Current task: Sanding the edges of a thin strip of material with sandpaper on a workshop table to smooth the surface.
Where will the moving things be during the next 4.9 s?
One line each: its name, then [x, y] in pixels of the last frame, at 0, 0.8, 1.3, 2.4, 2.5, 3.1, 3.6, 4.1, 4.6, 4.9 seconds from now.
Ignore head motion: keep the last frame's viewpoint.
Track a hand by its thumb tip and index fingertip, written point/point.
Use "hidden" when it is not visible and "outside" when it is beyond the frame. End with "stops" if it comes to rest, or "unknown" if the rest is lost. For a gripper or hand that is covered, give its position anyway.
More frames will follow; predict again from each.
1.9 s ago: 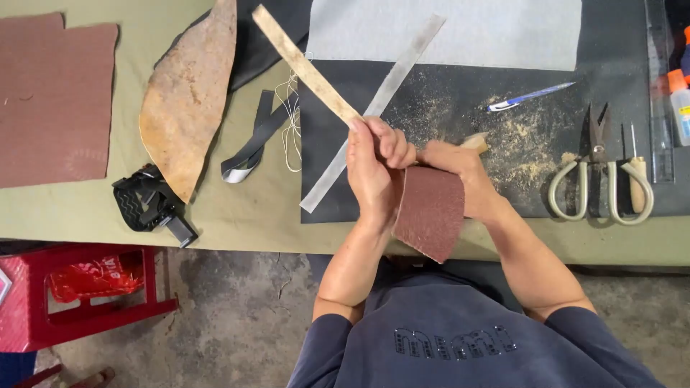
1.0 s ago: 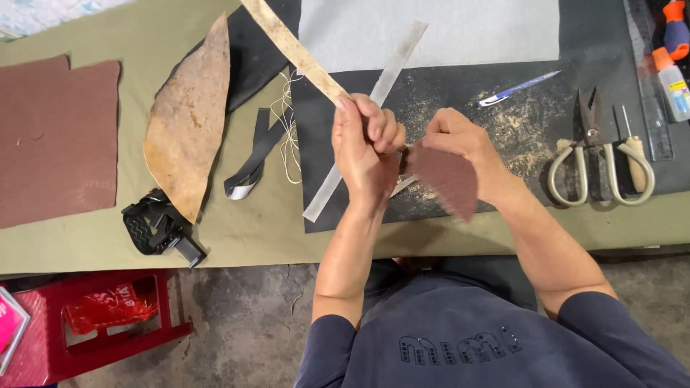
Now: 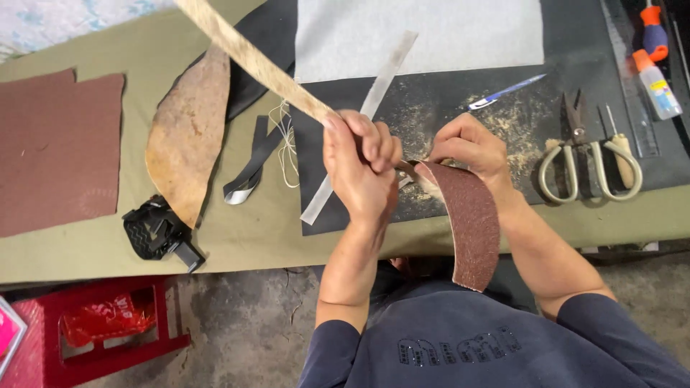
long pale tan leather strip: [332, 117] [311, 160] [335, 142] [321, 155] [331, 164] [363, 157] [311, 158] [349, 143] [333, 143] [347, 140]
maroon sandpaper strip with tan backing: [468, 216] [445, 232] [448, 207] [441, 234] [473, 233] [501, 170] [515, 164] [441, 224] [481, 181] [440, 220]
left hand: [321, 119]/[360, 131] [304, 161]/[329, 167] [331, 142]/[359, 156] [300, 144]/[328, 152] [296, 146]/[321, 152] [342, 142]/[363, 153] [277, 145]/[301, 146] [340, 138]/[366, 148] [320, 136]/[346, 145] [339, 135]/[366, 146]
right hand: [419, 161]/[421, 157] [424, 217]/[422, 206] [426, 190]/[424, 168] [431, 206]/[429, 190] [460, 205]/[455, 191] [457, 186]/[449, 165] [499, 168]/[499, 175] [433, 205]/[433, 195] [444, 184]/[445, 179] [429, 190]/[423, 188]

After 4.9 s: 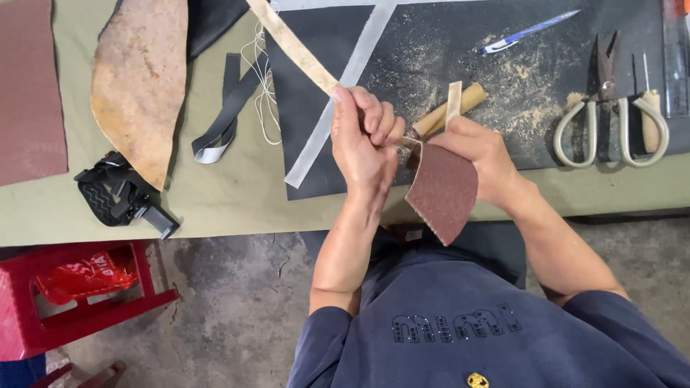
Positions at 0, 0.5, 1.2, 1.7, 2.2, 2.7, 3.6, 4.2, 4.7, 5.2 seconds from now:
long pale tan leather strip: [340, 95] [341, 137] [370, 102] [374, 121] [425, 103] [423, 157] [443, 151] [449, 110] [458, 108] [452, 111]
maroon sandpaper strip with tan backing: [443, 191] [533, 155] [444, 164] [526, 180] [579, 47] [515, 20] [519, 19] [565, 9] [604, 5] [541, 25]
left hand: [331, 89]/[365, 105] [302, 112]/[330, 123] [366, 100]/[396, 112] [308, 75]/[328, 91] [438, 98]/[445, 115] [437, 101]/[448, 116] [443, 111]/[460, 115] [440, 125]/[447, 142] [439, 128]/[447, 141] [453, 112]/[455, 133]
right hand: [433, 156]/[426, 154] [461, 167]/[466, 173] [423, 191]/[436, 141] [522, 154]/[509, 166] [492, 106]/[495, 43] [442, 76]/[450, 63] [459, 82]/[466, 52] [499, 25]/[516, 26] outside/[566, 12] [476, 78]/[497, 56]

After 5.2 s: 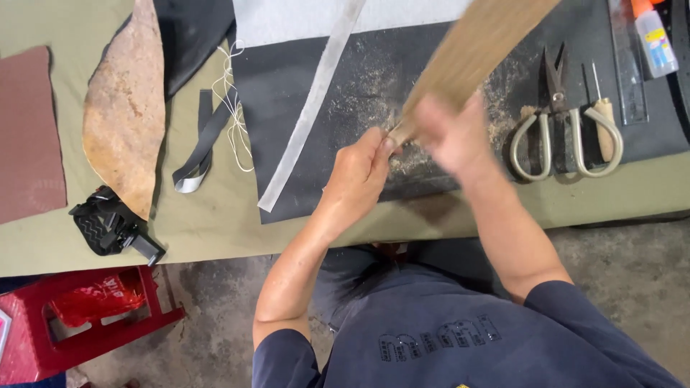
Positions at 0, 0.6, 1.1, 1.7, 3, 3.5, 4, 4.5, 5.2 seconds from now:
long pale tan leather strip: [397, 136] [386, 150] [342, 147] [387, 171] [417, 159] [421, 168] [385, 182] [383, 191] [428, 177]
maroon sandpaper strip with tan backing: [477, 48] [489, 87] [569, 39] [450, 106] [543, 63] [574, 45] [429, 124] [426, 130] [508, 76]
left hand: [386, 142]/[394, 160] [355, 176]/[363, 189] [331, 169]/[341, 175] [386, 180]/[390, 195] [369, 194]/[367, 211] [356, 216]/[358, 228] [377, 195]/[386, 192] [369, 206]/[376, 213] [370, 207]/[369, 218]
right hand: [420, 103]/[444, 78] [512, 54]/[491, 58] [525, 48]/[554, 37] [400, 153]/[408, 145] [486, 86]/[486, 85] [533, 50]/[542, 56] [393, 175]/[404, 161] [400, 164]/[407, 167] [458, 121]/[483, 111]

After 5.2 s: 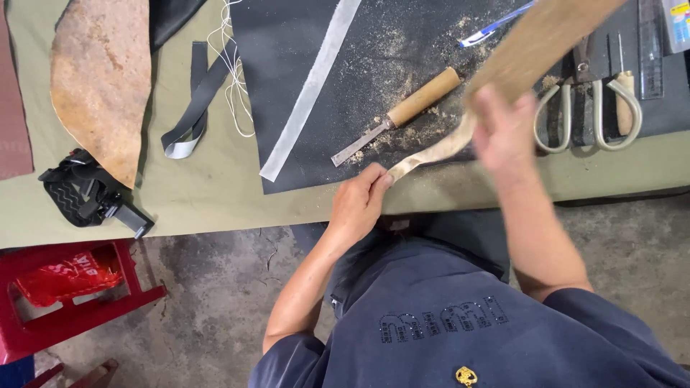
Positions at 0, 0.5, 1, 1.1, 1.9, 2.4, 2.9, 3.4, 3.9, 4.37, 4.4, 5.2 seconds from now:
long pale tan leather strip: [447, 147] [476, 136] [419, 99] [419, 113] [453, 97] [467, 128] [449, 147] [401, 155] [314, 201] [367, 214] [366, 213] [321, 226]
maroon sandpaper strip with tan backing: [539, 41] [641, 36] [587, 51] [469, 89] [463, 96] [582, 54] [588, 32] [584, 38] [473, 97] [488, 74] [480, 79] [477, 93]
left hand: [386, 177]/[384, 189] [358, 186]/[357, 198] [355, 177]/[357, 188] [373, 166]/[379, 171] [403, 172]/[401, 185] [374, 194]/[369, 208] [323, 231]/[313, 248] [275, 226]/[278, 216] [193, 142]/[201, 153] [402, 143]/[412, 136] [403, 144]/[413, 137] [360, 153]/[372, 148]
right hand: [483, 88]/[504, 80] [613, 35]/[625, 20] [563, 87]/[552, 109] [427, 152]/[449, 128] [410, 154]/[411, 152] [509, 81]/[518, 88] [602, 10]/[597, 14] [566, 46]/[576, 33] [418, 168]/[420, 152] [424, 130]/[425, 108] [419, 132]/[420, 110] [413, 134]/[410, 128]

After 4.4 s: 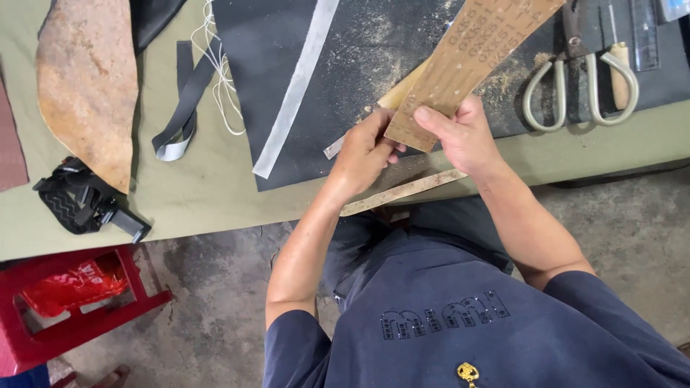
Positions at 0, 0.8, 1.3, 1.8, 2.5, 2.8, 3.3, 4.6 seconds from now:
long pale tan leather strip: [361, 205] [317, 220] [332, 208] [359, 187] [396, 159] [395, 159] [395, 159] [402, 137]
maroon sandpaper strip with tan backing: [469, 59] [467, 74] [506, 53] [481, 57] [544, 12] [467, 69] [590, 10] [487, 63]
left hand: [395, 133]/[405, 124] [351, 143]/[363, 138] [371, 120]/[386, 109] [388, 141]/[395, 153] [394, 162]/[393, 177] [396, 150]/[406, 144] [386, 170]/[395, 178] [403, 153]/[396, 154]
right hand: [410, 118]/[409, 96] [404, 121]/[401, 115] [423, 92]/[424, 75] [414, 100]/[422, 78] [519, 27]/[540, 6] [401, 127]/[415, 115] [561, 5]/[554, 11] [422, 131]/[428, 102]

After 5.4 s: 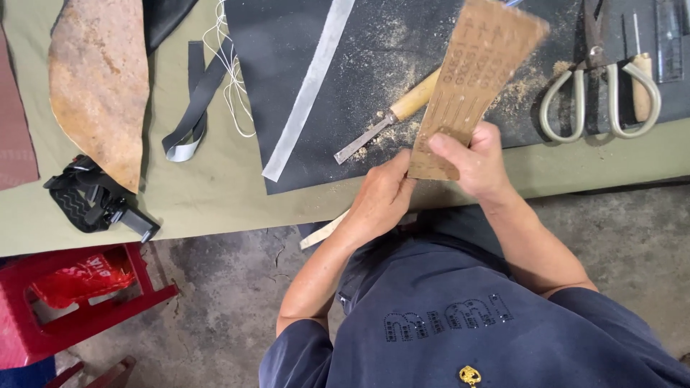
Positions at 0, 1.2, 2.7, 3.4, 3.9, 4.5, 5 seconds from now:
long pale tan leather strip: [336, 224] [411, 174] [410, 171] [405, 173] [408, 177] [393, 165] [382, 159]
maroon sandpaper strip with tan backing: [474, 84] [550, 43] [547, 39] [563, 39] [503, 52] [469, 36] [438, 46]
left hand: [415, 168]/[418, 176] [402, 186]/[412, 194] [404, 181]/[408, 195] [395, 180]/[405, 197] [398, 183]/[407, 199] [383, 175]/[392, 188] [371, 176]/[383, 186]
right hand: [434, 141]/[437, 130] [509, 66]/[516, 73] [521, 66]/[534, 61] [536, 37]/[558, 50] [463, 93]/[490, 100] [442, 82]/[447, 80] [410, 104]/[415, 92]

